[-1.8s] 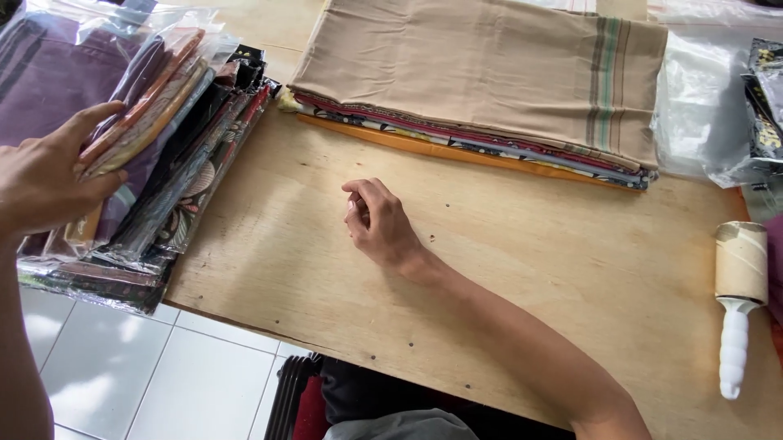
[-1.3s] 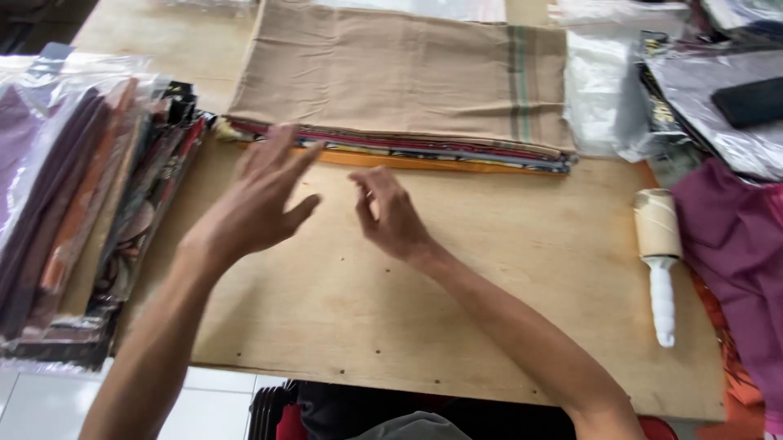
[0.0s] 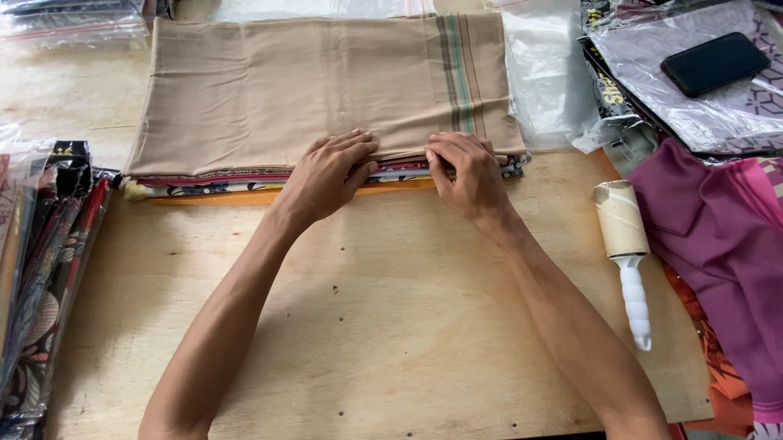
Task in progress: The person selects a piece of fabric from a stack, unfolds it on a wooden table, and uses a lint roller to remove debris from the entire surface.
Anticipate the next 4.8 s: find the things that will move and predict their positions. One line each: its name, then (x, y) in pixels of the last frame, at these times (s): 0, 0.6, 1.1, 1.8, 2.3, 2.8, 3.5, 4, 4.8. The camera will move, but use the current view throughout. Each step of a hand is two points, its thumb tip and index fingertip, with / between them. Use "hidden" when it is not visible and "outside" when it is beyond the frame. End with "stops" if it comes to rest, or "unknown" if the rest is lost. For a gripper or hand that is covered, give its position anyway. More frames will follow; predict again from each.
beige fabric with green stripes: (324, 92) (323, 91) (325, 91) (328, 75) (359, 236) (405, 270) (389, 323) stops
left hand: (376, 166)/(379, 149) (369, 158)/(373, 153) (230, 175)/(240, 126) (73, 52)/(84, 31) outside (93, 376)/(93, 328) (158, 435)/(190, 384) (492, 439)/(512, 381) (543, 400)/(557, 348)
right hand: (428, 155)/(424, 152) (426, 155)/(425, 142) (492, 145)/(474, 122) (548, 84)/(548, 47) (719, 201)/(692, 207) (777, 314)/(747, 263) (629, 407)/(582, 349) (591, 413)/(585, 356) (626, 382)/(619, 358)

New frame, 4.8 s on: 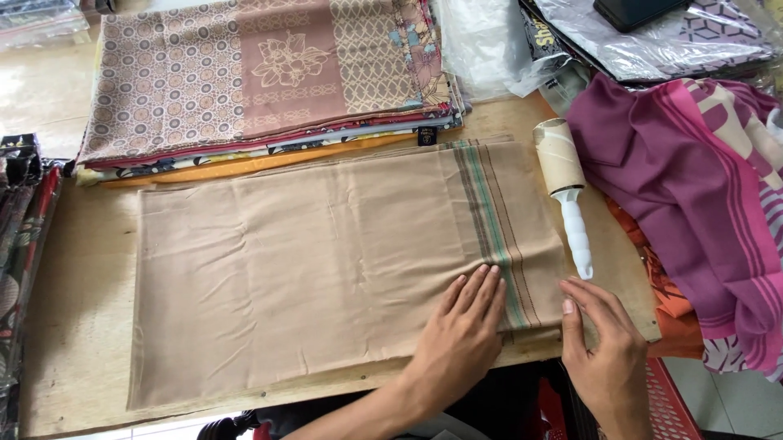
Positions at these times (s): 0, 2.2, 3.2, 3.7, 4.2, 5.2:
beige fabric with green stripes: (343, 271) hidden (261, 286) stops
lint roller with white handle: (566, 187) (566, 187) (566, 187) (566, 187) (564, 189) (485, 65)
right hand: (569, 304)/(562, 283) (485, 316)/(494, 262) (443, 191)/(459, 150) (444, 299)/(446, 246) (561, 228)/(585, 210) (526, 162)/(544, 151)

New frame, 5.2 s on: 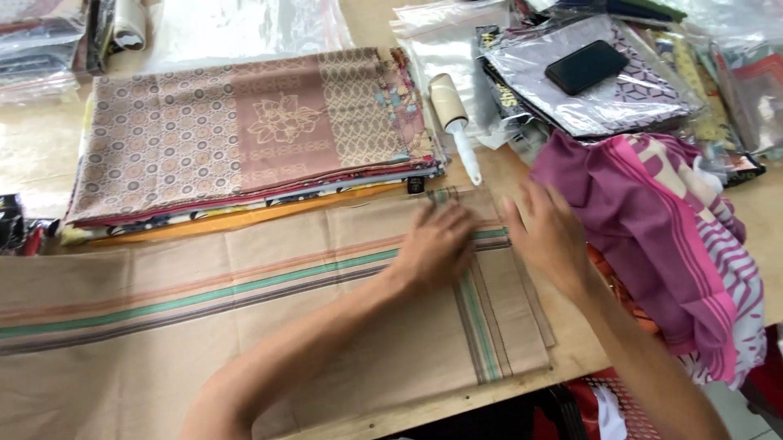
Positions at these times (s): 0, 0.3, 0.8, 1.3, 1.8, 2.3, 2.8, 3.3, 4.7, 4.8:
beige fabric with green stripes: (275, 324) (279, 320) (308, 316) (307, 322) (328, 322) (309, 337) (309, 337) (290, 344) (284, 335) (288, 342)
left hand: (475, 251)/(479, 222) (474, 215)/(458, 191) (480, 211)/(488, 203) (489, 191)/(482, 181) (547, 196)/(568, 173) (340, 305)/(343, 259) (275, 283)/(272, 245) (281, 268)/(251, 252) (252, 248)/(229, 246) (262, 259)/(242, 231)
right hand: (503, 204)/(517, 194) (519, 330)/(537, 294) (505, 300)/(534, 258) (537, 313)/(545, 342) (631, 310)/(646, 306) (493, 285)/(490, 244) (501, 220)/(521, 203) (485, 190)/(506, 192) (491, 174)/(521, 185) (486, 179)/(507, 170)

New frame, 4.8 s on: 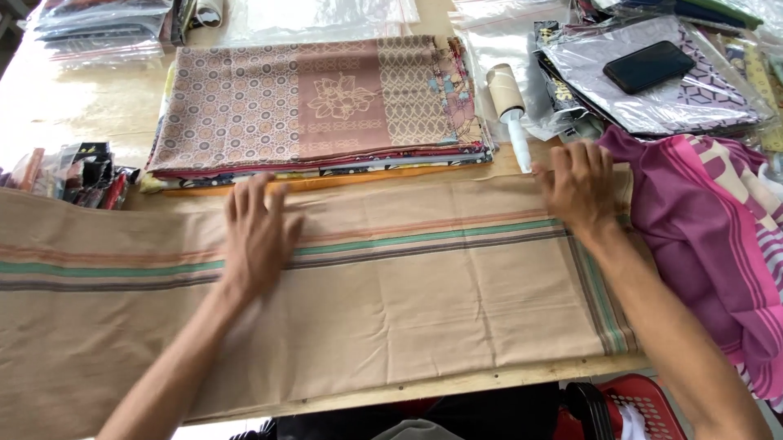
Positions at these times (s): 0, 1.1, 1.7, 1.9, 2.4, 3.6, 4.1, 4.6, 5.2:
lint roller with white handle: (510, 110) (510, 110) (506, 110) (509, 108) (450, 195) (590, 216) (414, 292) (583, 225) (417, 295)
left hand: (308, 222)/(293, 194) (227, 310)/(210, 258) (383, 242)/(381, 222) (379, 233)/(382, 214) (368, 230)/(365, 204) (360, 233)/(354, 198) (380, 251)/(368, 199) (388, 264)/(381, 210) (384, 260)/(370, 202)
right hand: (529, 166)/(552, 160) (563, 296)/(568, 252) (506, 151)/(520, 144) (503, 138)/(521, 134) (450, 228)/(470, 221) (578, 230)/(600, 249) (418, 316)/(442, 320) (575, 242)/(596, 265) (423, 318)/(450, 322)

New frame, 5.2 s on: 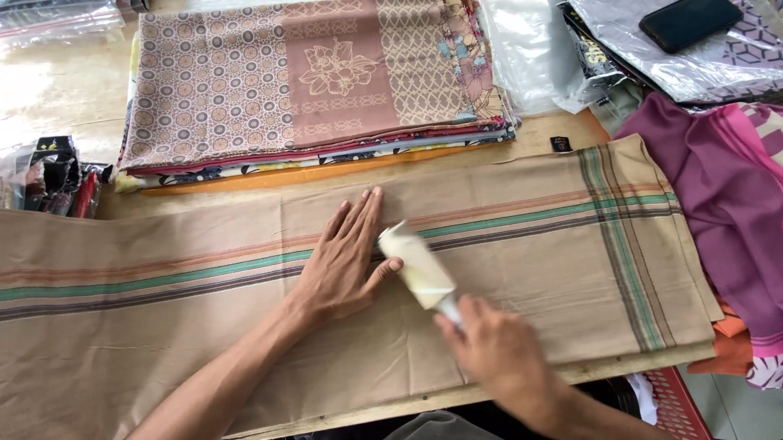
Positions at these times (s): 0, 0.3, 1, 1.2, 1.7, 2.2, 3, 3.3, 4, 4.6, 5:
lint roller with white handle: (437, 293) (470, 271) (579, 225) (460, 310) (566, 254) (580, 261) (651, 270) (627, 274) (633, 314) (493, 385) (586, 337)
left hand: (401, 261)/(381, 194) (406, 264)/(395, 203) (405, 264)/(394, 202) (393, 252)/(395, 202) (397, 256)/(395, 203) (402, 263)/(396, 205) (415, 293)/(426, 235) (414, 294)/(424, 239) (441, 337)/(458, 264) (435, 329)/(449, 262) (437, 334)/(457, 275)
right hand: (444, 316)/(471, 318) (469, 295)/(493, 300) (571, 252)/(594, 273) (474, 334)/(499, 333) (562, 281)/(583, 299) (574, 292)/(599, 303) (638, 286)/(654, 306) (618, 294)/(640, 318) (623, 336)/(644, 348) (512, 405)/(528, 403) (585, 364)/(609, 371)

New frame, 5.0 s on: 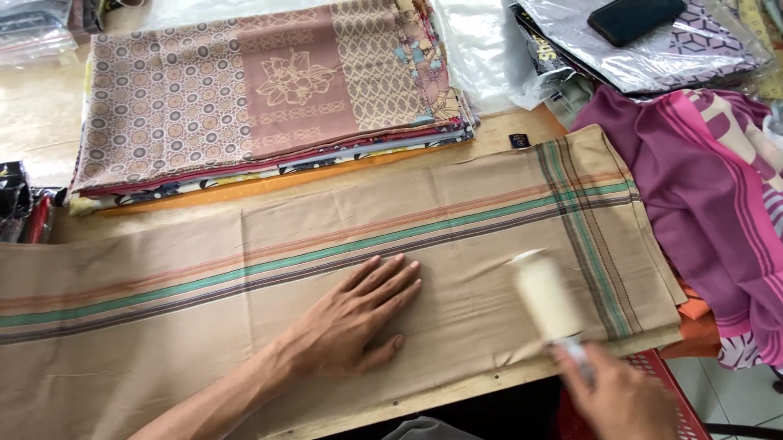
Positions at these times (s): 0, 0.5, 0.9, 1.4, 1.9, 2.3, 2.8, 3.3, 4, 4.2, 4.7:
lint roller with white handle: (562, 332) (621, 306) (519, 350) (663, 295) (512, 365) (658, 298) (530, 396) (672, 328) (467, 317) (503, 288) (597, 215)
left hand: (404, 341)/(423, 279) (414, 387)/(426, 279) (414, 395)/(425, 278) (413, 394)/(427, 279) (414, 393)/(424, 274) (415, 393)/(424, 275) (416, 395)/(425, 275) (416, 394)/(426, 274) (388, 285)/(382, 223) stops
right hand: (561, 359)/(586, 365) (611, 332)/(639, 355) (523, 376)/(550, 381) (651, 312)/(672, 335) (517, 387)/(540, 387) (645, 310)/(667, 324) (551, 419)/(559, 418) (660, 345)/(682, 373) (476, 344)/(495, 337) (509, 311)/(525, 306) (589, 236)/(611, 245)

